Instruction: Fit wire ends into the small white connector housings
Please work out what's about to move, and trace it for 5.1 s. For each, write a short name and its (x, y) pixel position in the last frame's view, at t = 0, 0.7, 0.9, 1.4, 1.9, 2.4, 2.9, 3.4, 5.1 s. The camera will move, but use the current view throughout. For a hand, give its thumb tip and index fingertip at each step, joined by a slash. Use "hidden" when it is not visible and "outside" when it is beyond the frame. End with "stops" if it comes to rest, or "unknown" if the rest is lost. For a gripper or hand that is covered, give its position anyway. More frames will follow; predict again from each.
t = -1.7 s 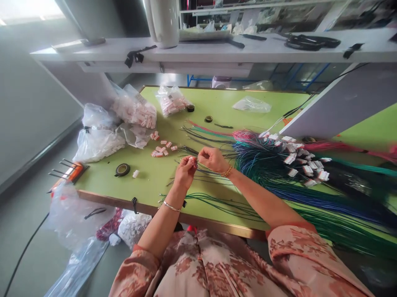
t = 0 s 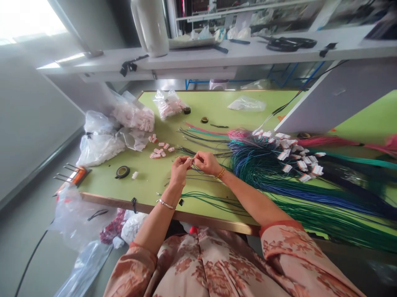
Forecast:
small white connector housing: (191, 160) (190, 152) (190, 152) (190, 152) (190, 152) (187, 150) (189, 151) stops
thin wire with metal tip: hidden hidden hidden hidden (187, 128) (194, 143) (195, 149) (195, 151) hidden
left hand: (193, 158)/(189, 159) (192, 149)/(190, 151) (192, 149)/(190, 151) (192, 150)/(190, 151) (191, 150)/(189, 152) (190, 148)/(187, 149) (192, 149)/(189, 150) stops
right hand: (194, 162)/(195, 164) (206, 133)/(204, 133) (205, 133)/(205, 133) (207, 133)/(205, 130) (187, 130)/(187, 132) (194, 147)/(195, 149) (196, 151)/(197, 152) (195, 152)/(196, 154) (190, 118)/(189, 119)

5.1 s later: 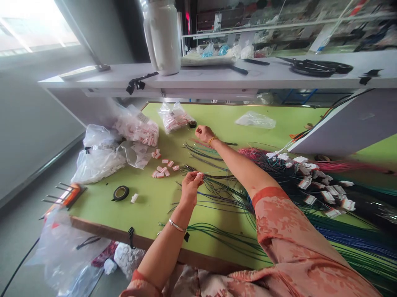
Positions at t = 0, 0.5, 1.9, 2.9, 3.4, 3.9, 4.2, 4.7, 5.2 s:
small white connector housing: (200, 175) (199, 174) (203, 176) (245, 151) (279, 157) hidden hidden hidden hidden
small white connector housing: hidden hidden hidden hidden hidden hidden hidden (160, 171) (152, 186)
thin wire with metal tip: (197, 132) (198, 154) (207, 175) hidden hidden hidden hidden hidden hidden
thin green wire: hidden hidden hidden hidden hidden hidden hidden (185, 218) (179, 212)
left hand: (203, 173)/(199, 174) (201, 172)/(198, 172) (206, 175)/(201, 175) (211, 180)/(208, 168) (214, 185)/(209, 173) (192, 171)/(192, 164) (159, 181)/(162, 173) (163, 178)/(165, 175) (160, 186)/(156, 184)
right hand: (197, 133)/(196, 134) (198, 157)/(199, 158) (208, 175)/(207, 177) (246, 160)/(247, 150) (281, 161)/(284, 158) (294, 155)/(305, 150) (224, 207)/(221, 205) (189, 223)/(189, 221) (183, 221)/(177, 213)

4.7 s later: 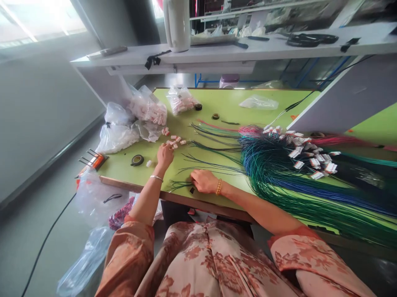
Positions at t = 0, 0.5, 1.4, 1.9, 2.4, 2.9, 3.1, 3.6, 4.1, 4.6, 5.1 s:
small white connector housing: (169, 144) (164, 153) (180, 167) (186, 167) (189, 169) (183, 175) (183, 178) (185, 180) (184, 172) (191, 170) (193, 170)
thin green wire: (191, 178) (186, 173) (190, 169) (193, 170) (195, 170) (202, 178) (201, 182) (204, 183) (207, 182) hidden hidden
thin blue wire: hidden hidden hidden hidden hidden hidden (195, 167) (186, 163) (190, 167) (198, 170) (199, 171)
left hand: (172, 150)/(174, 148) (170, 153)/(167, 151) (182, 169)/(181, 161) (189, 171)/(187, 165) (194, 171)/(190, 167) (187, 177)/(183, 173) (186, 179)/(183, 175) (189, 182)/(187, 178) (187, 174)/(185, 169) (193, 172)/(191, 167) (197, 173)/(194, 168)
right hand: (194, 182)/(193, 182) (189, 179)/(184, 174) (190, 171)/(192, 174) (193, 173)/(196, 177) (195, 174)/(196, 177) (200, 167)/(199, 169) (196, 168)/(196, 170) (187, 164)/(186, 165) (190, 168)/(191, 170) (199, 174)/(201, 176) (199, 174)/(202, 177)

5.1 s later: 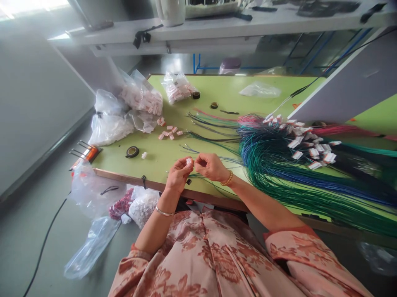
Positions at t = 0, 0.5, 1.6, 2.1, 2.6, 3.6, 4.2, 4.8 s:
small white connector housing: (189, 162) (189, 162) (185, 157) (185, 156) (185, 154) (187, 152) stops
thin black wire: hidden hidden (204, 137) (204, 137) (185, 132) (195, 153) (194, 154) hidden
left hand: (193, 164)/(189, 159) (192, 164)/(189, 160) (187, 158)/(185, 155) (188, 157)/(186, 155) (188, 155)/(185, 151) (189, 155)/(187, 150) stops
right hand: (195, 166)/(198, 168) (196, 167)/(197, 170) (206, 138)/(205, 139) (206, 139)/(205, 137) (183, 134)/(185, 137) (195, 156)/(197, 158) (194, 157)/(198, 161) (208, 137)/(206, 136)

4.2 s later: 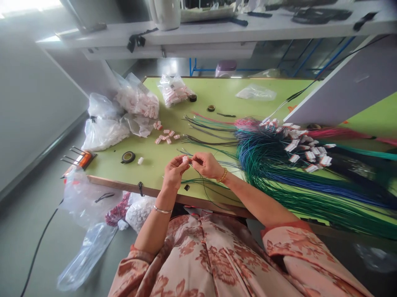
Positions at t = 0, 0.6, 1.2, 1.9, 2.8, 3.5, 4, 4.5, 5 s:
small white connector housing: (185, 159) (186, 159) (186, 159) (188, 152) (193, 152) (197, 152) (194, 147) stops
thin wire with metal tip: hidden hidden (204, 133) (196, 144) (200, 152) (201, 152) hidden hidden hidden
thin wire with metal tip: hidden hidden hidden hidden hidden hidden hidden (200, 123) (193, 125)
left hand: (190, 161)/(186, 157) (189, 161)/(187, 157) (189, 160)/(187, 157) (191, 155)/(188, 150) (196, 154)/(193, 150) (202, 154)/(197, 151) (197, 148)/(195, 144) stops
right hand: (192, 163)/(196, 166) (205, 141)/(204, 140) (206, 136)/(205, 136) (196, 149)/(196, 149) (202, 156)/(202, 156) (200, 155)/(203, 158) (203, 127)/(202, 128) (201, 124)/(200, 126) (193, 129)/(193, 130)

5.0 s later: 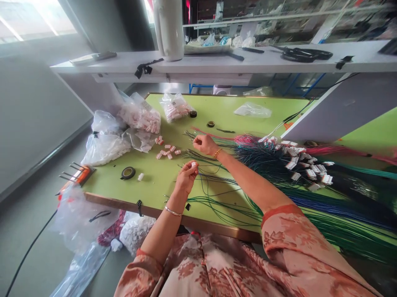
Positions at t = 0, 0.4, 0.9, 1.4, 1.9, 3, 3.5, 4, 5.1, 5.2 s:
thin wire with metal tip: (194, 142) (201, 160) (202, 163) (201, 164) (200, 166) hidden hidden hidden hidden hidden
thin wire with metal tip: hidden hidden hidden hidden hidden hidden hidden (207, 136) (203, 156) (204, 156)
right hand: (194, 145)/(194, 146) (201, 163)/(201, 163) (201, 166)/(203, 167) (200, 167)/(202, 169) (199, 167)/(201, 170) (209, 142)/(208, 140) (208, 141)/(207, 142) (208, 138)/(207, 138) (203, 158)/(204, 159) (204, 160)/(205, 161)

